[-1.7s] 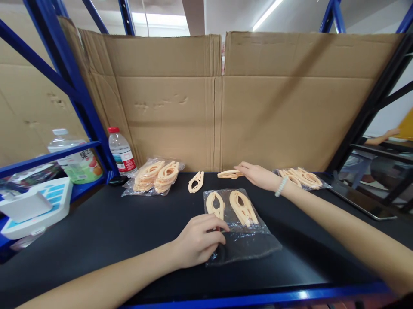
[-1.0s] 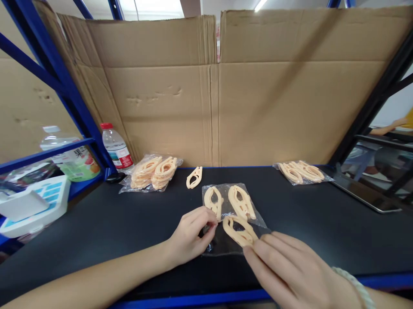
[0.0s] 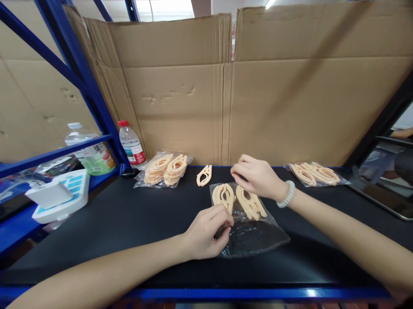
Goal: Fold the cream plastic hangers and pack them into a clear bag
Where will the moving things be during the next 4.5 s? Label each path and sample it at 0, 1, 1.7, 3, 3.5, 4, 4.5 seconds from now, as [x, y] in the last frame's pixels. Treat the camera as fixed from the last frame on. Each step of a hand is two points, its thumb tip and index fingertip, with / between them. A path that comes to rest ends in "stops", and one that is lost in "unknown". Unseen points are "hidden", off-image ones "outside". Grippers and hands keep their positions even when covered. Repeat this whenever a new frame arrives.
cream folded plastic hanger: [223, 197] [223, 197] [223, 197] [223, 197] [223, 197] [229, 209] [228, 228]
cream folded plastic hanger: [205, 176] [236, 177] [264, 234] [247, 195] [248, 196] [255, 209] [257, 230]
clear bag with cream hangers: [245, 218] [245, 218] [244, 216] [238, 210] [247, 213] [248, 213] [248, 233]
left hand: [227, 229]/[232, 231] [224, 229]/[233, 240] [227, 220]/[243, 219] [226, 218]/[244, 210] [211, 213]/[226, 215] [225, 238]/[229, 241] [221, 251]/[225, 249]
right hand: [234, 176]/[232, 178] [248, 172]/[242, 172] [306, 285]/[278, 266] [243, 222]/[239, 217] [291, 217]/[271, 216] [288, 226]/[291, 234] [293, 248]/[283, 252]

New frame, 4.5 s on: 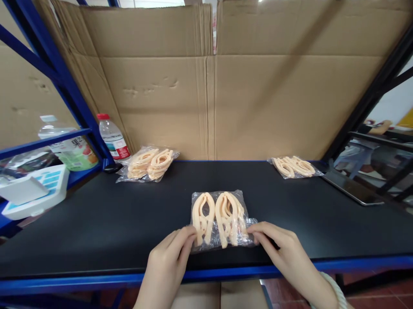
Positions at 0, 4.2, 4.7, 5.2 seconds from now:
clear bag with cream hangers: [219, 221] [148, 154] stops
left hand: [193, 237]/[197, 236] [218, 219]/[234, 204] [219, 222]/[233, 206] [220, 218]/[233, 207]

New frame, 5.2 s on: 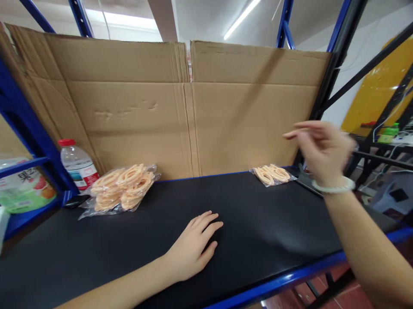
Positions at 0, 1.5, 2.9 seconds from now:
sealed clear bag of cream hangers: [272, 175] [209, 199] [202, 212]
left hand: [211, 242]/[224, 226] [192, 212]/[200, 204] [194, 199]/[193, 197]
right hand: [284, 140]/[277, 140] [223, 216]/[213, 200] [216, 201]/[216, 189]

